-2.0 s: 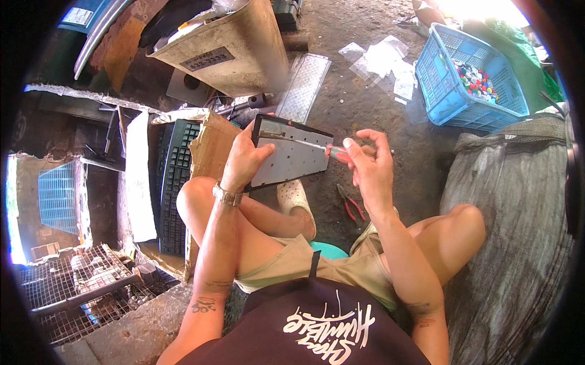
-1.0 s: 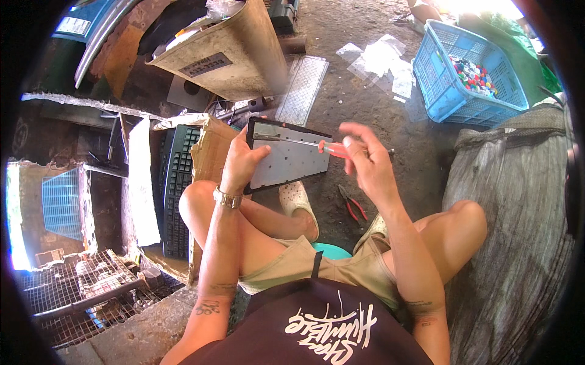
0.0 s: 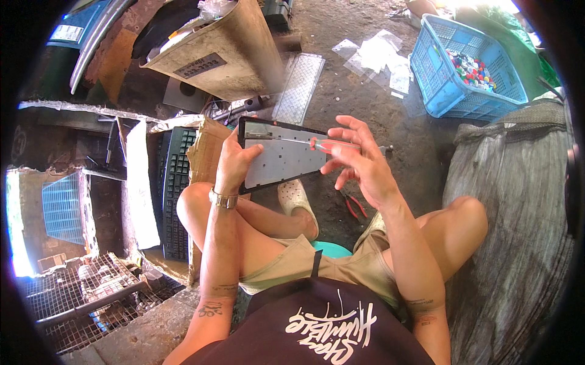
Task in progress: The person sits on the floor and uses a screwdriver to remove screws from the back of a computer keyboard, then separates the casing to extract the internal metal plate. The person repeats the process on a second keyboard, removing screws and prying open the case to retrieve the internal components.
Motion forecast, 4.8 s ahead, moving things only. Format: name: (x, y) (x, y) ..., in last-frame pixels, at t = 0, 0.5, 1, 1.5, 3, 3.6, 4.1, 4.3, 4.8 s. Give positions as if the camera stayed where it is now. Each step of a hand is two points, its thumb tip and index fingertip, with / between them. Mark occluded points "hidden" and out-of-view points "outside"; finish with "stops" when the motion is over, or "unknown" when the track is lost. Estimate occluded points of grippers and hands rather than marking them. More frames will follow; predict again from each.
red-handled screwdriver: (315, 143) (320, 143) (319, 144) (325, 166) (318, 143) (319, 146) (320, 145) (322, 147) (332, 162)
left hand: (261, 146)/(259, 123) (261, 145)/(261, 125) (261, 147)/(259, 123) (266, 153)/(270, 121) (259, 147)/(259, 120) (259, 148)/(258, 121) (260, 149)/(259, 122) (262, 149)/(260, 121) (274, 156)/(275, 121)
right hand: (337, 143)/(337, 123) (334, 150)/(335, 144) (333, 151)/(335, 144) (340, 160)/(326, 168) (339, 141)/(341, 125) (342, 141)/(339, 131) (341, 144)/(341, 130) (342, 146)/(341, 129) (337, 170)/(333, 158)

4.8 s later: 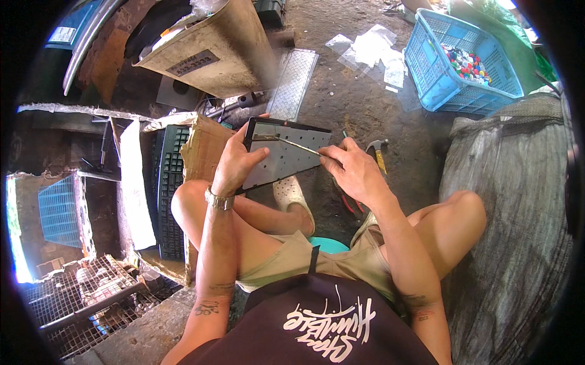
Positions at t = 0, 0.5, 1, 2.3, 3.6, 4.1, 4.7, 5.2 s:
black keyboard casing: (283, 153) (291, 157) (289, 158) (294, 155) (291, 147) (292, 152) (293, 154) (293, 162)
red-handled screwdriver: (327, 157) (320, 152) (318, 149) hidden (370, 157) (508, 132) hidden hidden
translucent printed keyboard membrane: (285, 156) (292, 165) (290, 165) (292, 162) (293, 149) (294, 155) (294, 157) (293, 167)
left hand: (268, 151)/(269, 116) (286, 156)/(290, 121) (285, 155)/(288, 121) (273, 120)/(291, 115) (260, 117)/(276, 111) (260, 121)/(275, 114) (270, 125)/(287, 136) (280, 131)/(293, 145)
right hand: (332, 165)/(328, 153) (300, 141)/(302, 153) (293, 144)/(296, 146) (278, 174)/(289, 136) (365, 162)/(366, 158) (493, 95)/(491, 79) (312, 143)/(305, 125) (299, 146)/(298, 129)

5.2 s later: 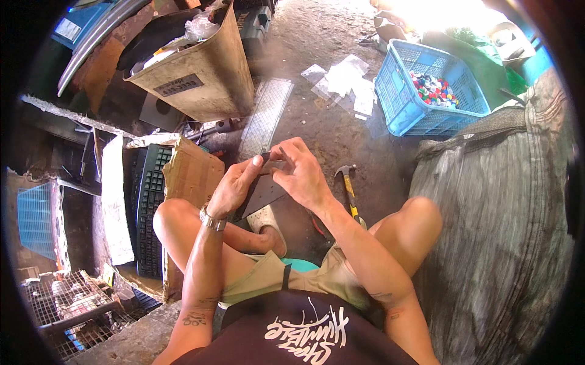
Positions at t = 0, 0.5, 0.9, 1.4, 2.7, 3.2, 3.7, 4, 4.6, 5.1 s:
black keyboard casing: (267, 184) (263, 171) (268, 186) (296, 197) (297, 223) (284, 178) (252, 167) (132, 171) (134, 289) hidden
red-handled screwdriver: hidden hidden (365, 163) (335, 165) (303, 118) (337, 175) (413, 157) (436, 146) (434, 140) (362, 169)
translucent printed keyboard membrane: (267, 189) (299, 187) (294, 174) (305, 219) (320, 210) (299, 157) (375, 148) (408, 116) (399, 130) (319, 141)
small green circuit board: hidden (318, 153) (336, 148) (317, 163) hidden (208, 143) stops
left hand: (256, 155)/(267, 170) (241, 145)/(254, 154) (280, 174)/(279, 148) (298, 192)/(302, 177) (301, 204)/(312, 191) (274, 159)/(275, 150) (231, 159)/(222, 114) (80, 183)/(60, 154) (88, 300)/(86, 320) (281, 168)/(280, 157)
right hand: (273, 170)/(272, 155) (312, 151)/(314, 148) (335, 138)/(334, 133) (300, 154)/(298, 150) (269, 118)/(274, 113) (312, 180)/(313, 149) (408, 117)/(407, 111) (438, 111)/(435, 108) (427, 103)/(424, 97) (348, 138)/(344, 138)

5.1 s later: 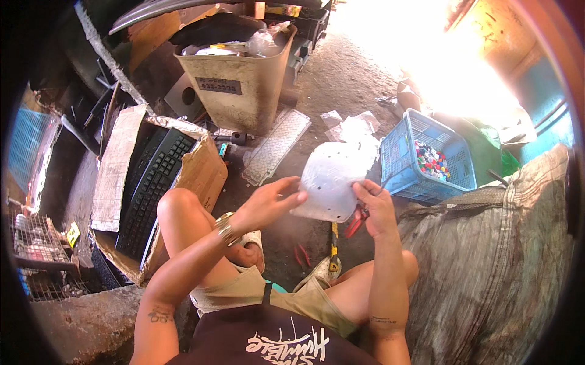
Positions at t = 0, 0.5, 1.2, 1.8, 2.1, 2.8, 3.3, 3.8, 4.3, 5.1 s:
red-handled screwdriver: (360, 213) (358, 218) (331, 221) (361, 220) (375, 214) (341, 208) (395, 218) (393, 212) (371, 218) (332, 226)
translucent printed keyboard membrane: (333, 181) (323, 200) (318, 166) (341, 189) (359, 174) (321, 201) (376, 211) (375, 201) (361, 198) (327, 173)
translucent printed keyboard membrane: hidden hidden hidden (302, 153) (295, 140) (313, 210) (287, 182) (295, 153) (325, 191) (292, 176)
clear plastic spacer sheet: hidden hidden hidden hidden hidden (326, 191) (290, 175) (291, 171) hidden hidden
left hand: (298, 193)/(296, 183) (304, 191)/(307, 199) (310, 201)/(299, 203) (286, 177)/(282, 182) (283, 165)/(278, 161) (310, 192)/(313, 196) (273, 168)/(275, 174) (285, 173)/(285, 167) (315, 208)/(314, 186) (315, 222)/(324, 204)
right hand: (356, 185)/(352, 184) (344, 196)/(341, 196) (322, 193)/(315, 195) (359, 190)/(355, 195) (373, 186)/(367, 191) (326, 190)/(330, 195) (390, 190)/(397, 201) (391, 187)/(392, 185) (378, 183)/(380, 175) (324, 188)/(323, 185)

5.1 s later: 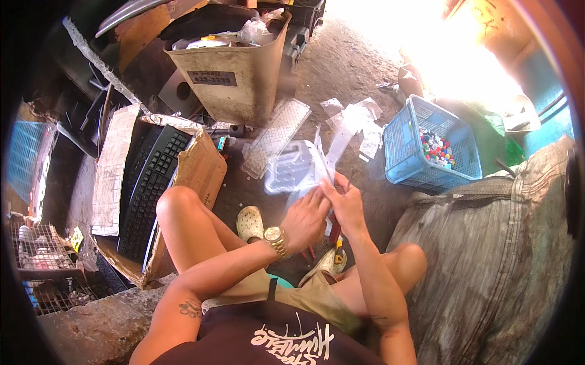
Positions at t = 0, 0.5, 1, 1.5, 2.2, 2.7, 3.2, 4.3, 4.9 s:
red-handled screwdriver: (336, 219) (365, 215) (341, 202) (333, 147) (313, 244) hidden hidden hidden (301, 234)
translucent printed keyboard membrane: (329, 164) (344, 183) (307, 211) (282, 138) (275, 138) stops
translucent printed keyboard membrane: (292, 169) (340, 186) (305, 213) (282, 138) (275, 138) stops
clear plastic spacer sheet: hidden hidden hidden (300, 236) (300, 236) (292, 222) (300, 208) (356, 148) hidden
left hand: (319, 215)/(327, 196) (326, 196)/(325, 190) (298, 218)/(296, 217) (257, 154)/(255, 152) (261, 161)/(246, 146) (284, 216)/(273, 211) (301, 204)/(298, 204) (275, 192)/(272, 189) (312, 187)/(309, 180)
right hand: (326, 181)/(325, 177) (376, 169)/(358, 174) (334, 182)/(334, 181) (317, 144)/(318, 144) (313, 234)/(326, 243) (301, 226)/(310, 228) (305, 217)/(314, 220) (361, 171)/(361, 167) (312, 229)/(315, 229)

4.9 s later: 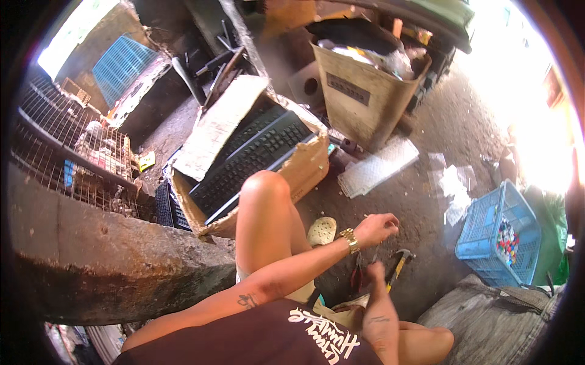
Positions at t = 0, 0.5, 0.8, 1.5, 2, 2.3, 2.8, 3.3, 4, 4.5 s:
red-handled screwdriver: (360, 265) (378, 271) (378, 271) (378, 271) (378, 271) (378, 271) (378, 271) (378, 271) (378, 271) hidden
boxy vape device: hidden outside outside (470, 333) (456, 290) (449, 288) (450, 287) (450, 291) (446, 279) (506, 68)
left hand: (395, 228)/(395, 220) (396, 69)/(392, 69) outside (453, 310)/(469, 314) (431, 302)/(446, 306) (435, 310)/(451, 312) (431, 299)/(448, 310) (428, 310)/(448, 310) (424, 306)/(443, 306) (480, 77)/(488, 53)
right hand: (369, 265)/(371, 266) (395, 233)/(401, 230) (430, 224)/(435, 218) (390, 241)/(396, 228) (383, 240)/(390, 227) stops

